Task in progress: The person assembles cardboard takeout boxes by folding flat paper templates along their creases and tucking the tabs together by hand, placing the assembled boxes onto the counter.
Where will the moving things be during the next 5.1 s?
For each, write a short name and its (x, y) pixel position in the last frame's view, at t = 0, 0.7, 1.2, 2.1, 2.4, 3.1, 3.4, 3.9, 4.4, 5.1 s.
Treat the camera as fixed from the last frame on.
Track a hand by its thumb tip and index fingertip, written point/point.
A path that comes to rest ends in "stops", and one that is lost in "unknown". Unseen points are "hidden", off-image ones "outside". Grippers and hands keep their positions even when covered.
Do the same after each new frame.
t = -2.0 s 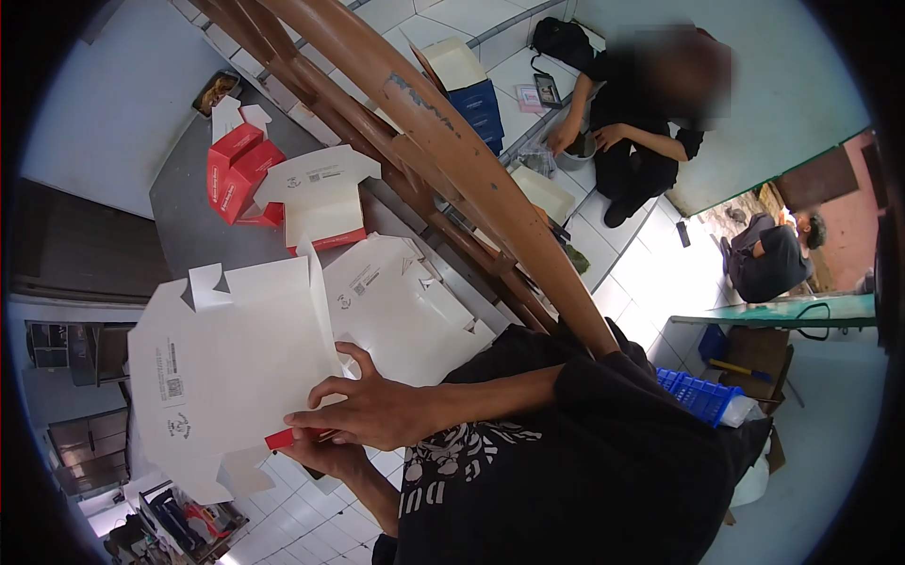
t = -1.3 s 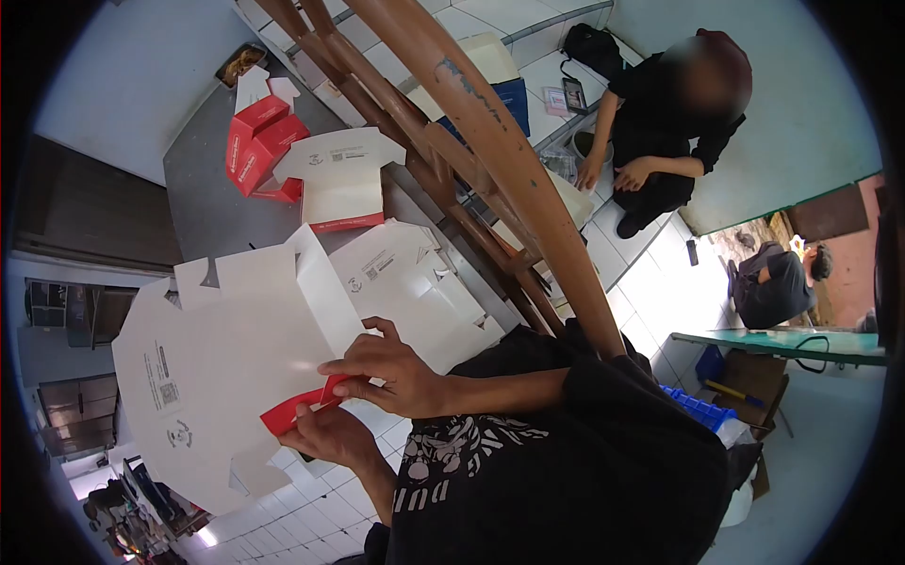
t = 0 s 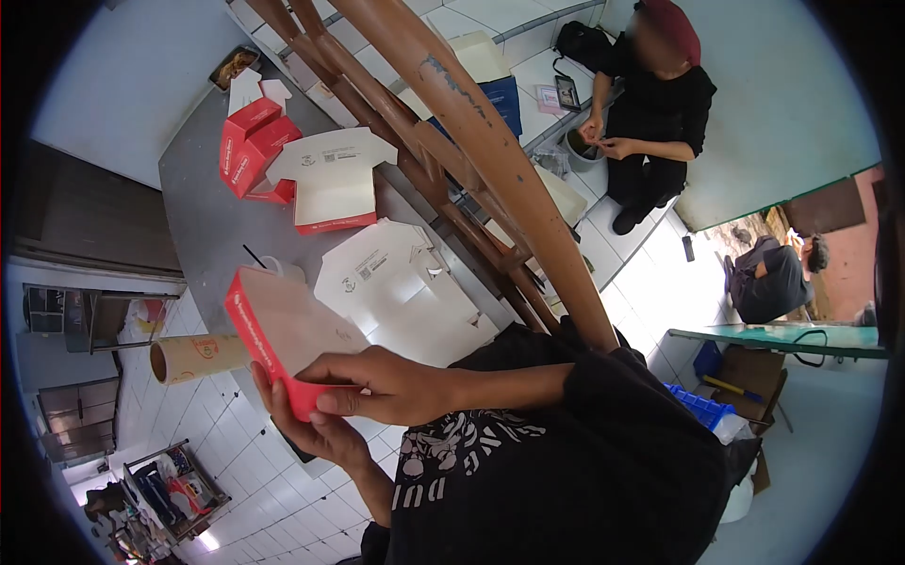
red and white takeout box: (290, 336) (327, 316) (342, 308) (308, 337) (279, 338) (241, 372) (246, 365) (272, 354) (275, 380) (264, 353)
left hand: (316, 417)/(274, 376) (342, 370)/(259, 366) (310, 380)/(260, 355) (246, 418)/(254, 385) (235, 450)/(237, 415) (254, 434)/(253, 403) (265, 413)/(252, 388) (261, 412)/(248, 384) (245, 413)/(253, 383) (246, 401)/(237, 374)
right hand: (323, 410)/(302, 389) (312, 380)/(299, 366) (317, 368)/(300, 356) (341, 430)/(318, 400) (359, 289)/(359, 257) (356, 435)/(327, 426) (332, 424)/(295, 399) (332, 392)/(301, 365) (350, 409)/(337, 404) (333, 398)/(315, 380)

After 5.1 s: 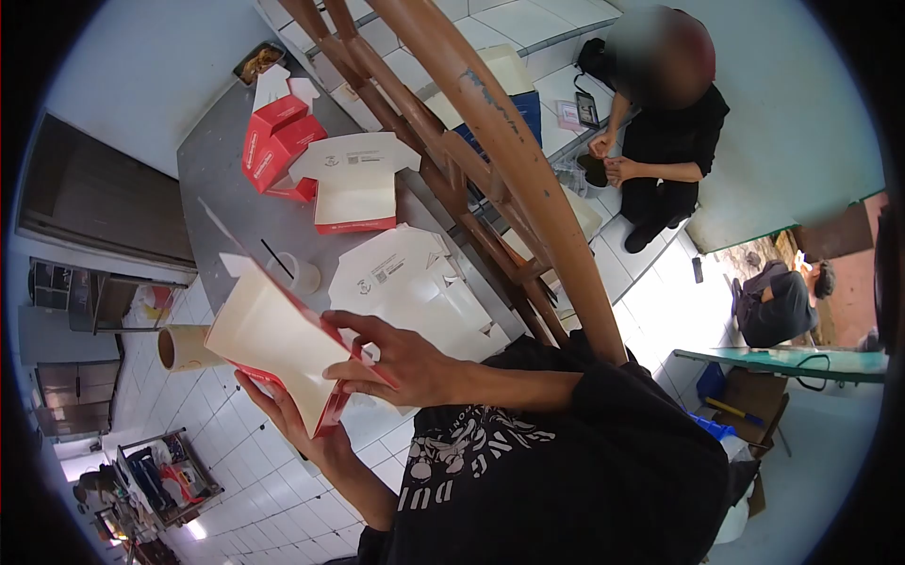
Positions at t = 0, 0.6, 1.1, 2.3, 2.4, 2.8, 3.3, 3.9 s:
red and white takeout box: (283, 346) (314, 294) (319, 293) (310, 319) (316, 318) (395, 326) (377, 323) (380, 327)
left hand: (261, 392)/(252, 365) (299, 382)/(279, 352) (349, 369)/(282, 352) (257, 400)/(243, 378) (284, 396)/(246, 376) (404, 406)/(367, 372) (343, 360)/(326, 334) (328, 366)/(330, 352)
right hand: (349, 395)/(333, 376) (356, 347)/(358, 313) (356, 352)/(348, 319) (377, 338)/(362, 303) (380, 332)/(371, 296) (374, 291)/(361, 279) (366, 365)/(353, 355) (359, 367)/(352, 346)

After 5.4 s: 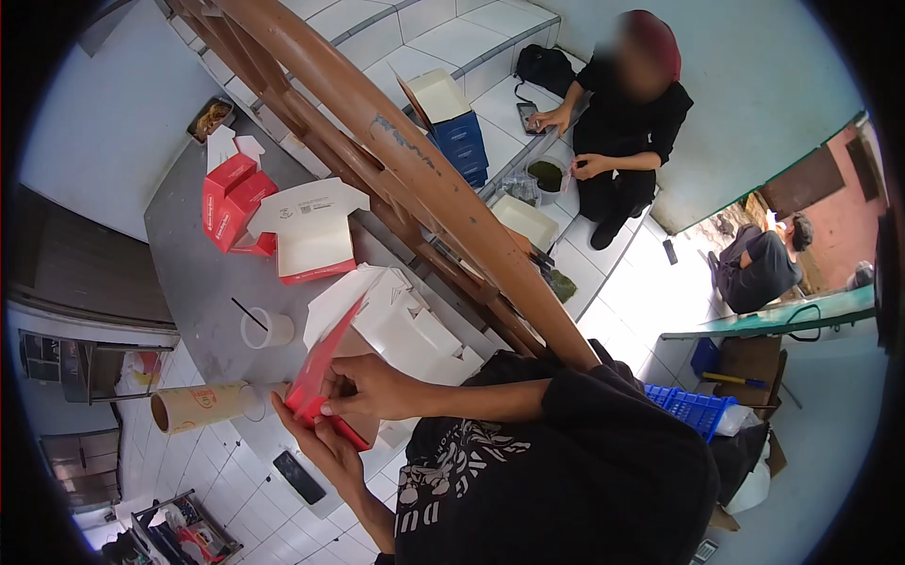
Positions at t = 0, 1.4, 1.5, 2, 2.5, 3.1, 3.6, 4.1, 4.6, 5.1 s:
red and white takeout box: (337, 370) (332, 395) (332, 396) (281, 393) (238, 437) (285, 255) (310, 228) (303, 233) (293, 233) (276, 212)
left hand: (312, 419)/(276, 394) (306, 443)/(270, 426) (298, 440)/(270, 427) (266, 439)/(272, 402) (226, 445)/(222, 415) (279, 420)/(287, 400) (344, 413)/(344, 405) (353, 404)/(351, 396) (356, 408)/(354, 400) (350, 426)/(350, 421)
right hand: (329, 409)/(324, 392) (339, 362)/(325, 324) (342, 368)/(319, 322) (331, 383)/(327, 341) (334, 420)/(321, 366) (337, 236)/(350, 217) (347, 214)/(372, 196) (332, 238)/(360, 202) (269, 288)/(255, 264) (246, 259)/(245, 225)

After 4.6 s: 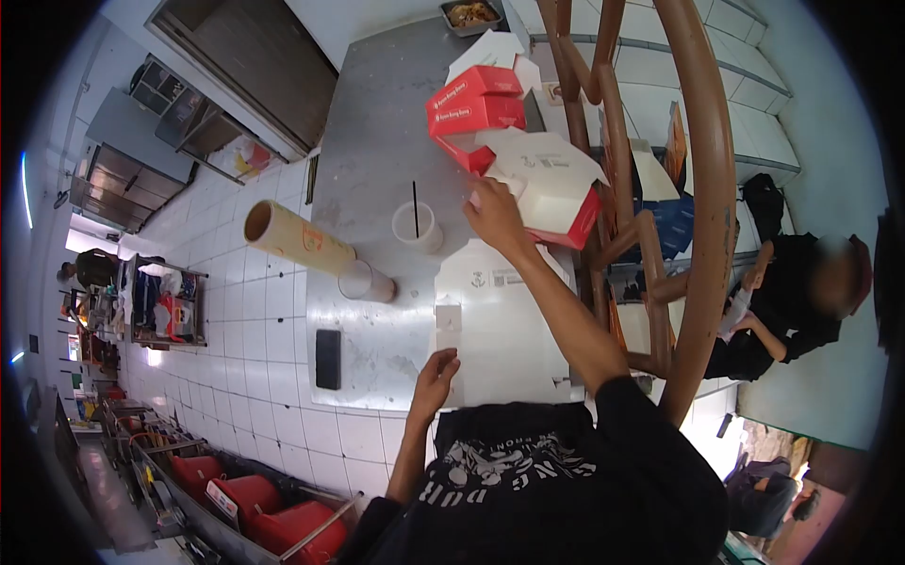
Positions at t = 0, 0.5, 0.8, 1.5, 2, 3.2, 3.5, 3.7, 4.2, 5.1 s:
red and white takeout box: (544, 191) (546, 168) stops
red and white takeout box: (498, 328) (498, 328) (498, 328) (498, 328) (502, 325) (501, 314) (491, 301) (487, 293) (477, 290) (394, 277)
left hand: (455, 362)/(455, 352) (434, 370)/(434, 363) (438, 357)/(438, 351) (448, 358)/(447, 351) (464, 369)/(439, 351) (444, 368)/(443, 348) (426, 369)/(426, 343) (433, 380)/(439, 351) (410, 385)/(421, 359) (354, 368)/(371, 352)
right hand: (468, 207)/(471, 177) (447, 158)/(465, 129) (455, 155)/(472, 127) (473, 187)/(477, 176) (555, 338)/(572, 316) (563, 342)/(561, 324) (546, 348)/(549, 321) (547, 343)/(550, 317) (535, 367)/(540, 332) (504, 355)/(521, 315)

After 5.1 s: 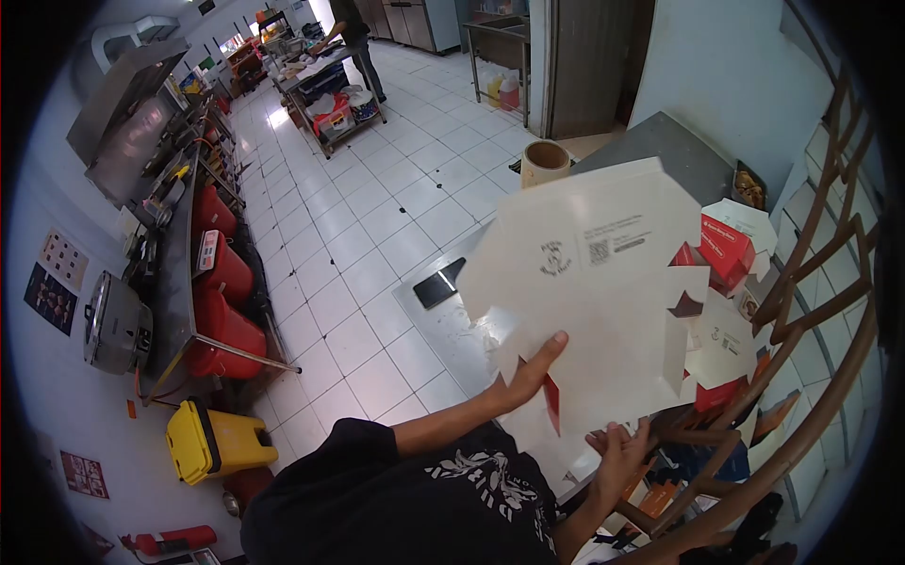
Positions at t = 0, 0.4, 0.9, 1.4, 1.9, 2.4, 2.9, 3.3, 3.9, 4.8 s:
red and white takeout box: (594, 304) (572, 282) (585, 292) (598, 296) (588, 279) (603, 290) (639, 355) (649, 389) (654, 378) (648, 398)
left hand: (563, 335)/(571, 337) (534, 309)/(539, 293) (552, 322)/(560, 302) (594, 378)/(584, 342) (586, 361)/(572, 337) (599, 377)/(589, 339) (604, 435)/(638, 365) (618, 431)/(642, 383) (627, 428)/(641, 394) (605, 420)/(628, 361)
right hand: (613, 427)/(638, 414) (600, 424)/(645, 392) (583, 415)/(619, 390) (585, 404)/(623, 372) (605, 402)/(620, 391) (585, 400)/(609, 376) (626, 413)/(634, 395) (607, 445)/(659, 387) (615, 433)/(669, 400) (640, 417)/(651, 405)

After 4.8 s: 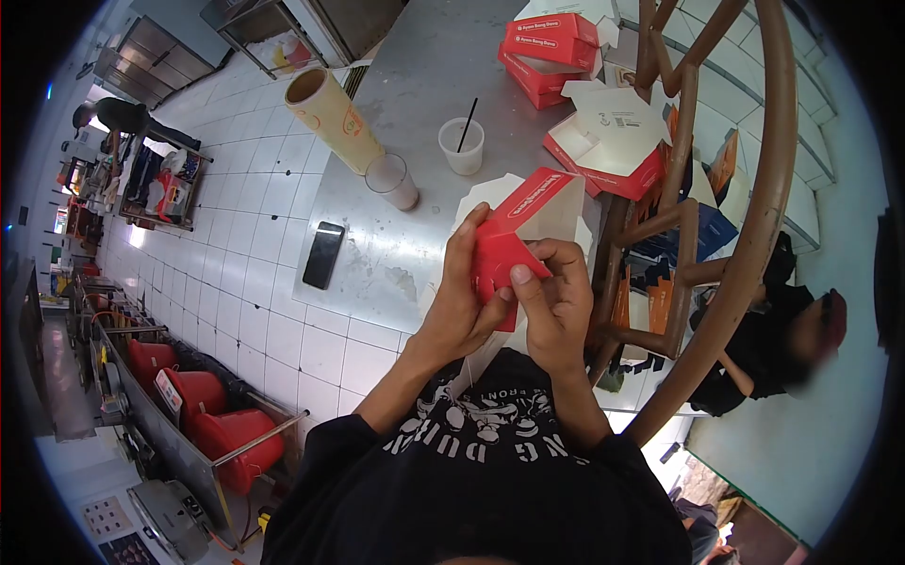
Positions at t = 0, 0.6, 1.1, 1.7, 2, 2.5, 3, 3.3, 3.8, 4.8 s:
red and white takeout box: (526, 240) (503, 227) (434, 224) (437, 204) (444, 185) (418, 203) (484, 169) (497, 176) (501, 180) (461, 172)
left hand: (506, 289)/(469, 216) (480, 271)/(456, 209) (380, 221)/(390, 182) (345, 246)/(314, 191) (351, 223)/(335, 194) (348, 221)/(340, 193) (348, 238)/(383, 198) (427, 258)/(381, 205) (476, 269)/(405, 196) (426, 251)/(393, 194)
right hand: (525, 270)/(534, 246) (497, 286)/(509, 277) (483, 296)/(471, 283) (580, 227)/(632, 182) (558, 277)/(567, 225) (499, 318)/(496, 316) (512, 256)/(522, 229) (520, 251)/(536, 225) (508, 247)/(513, 218) (568, 248)/(561, 216)

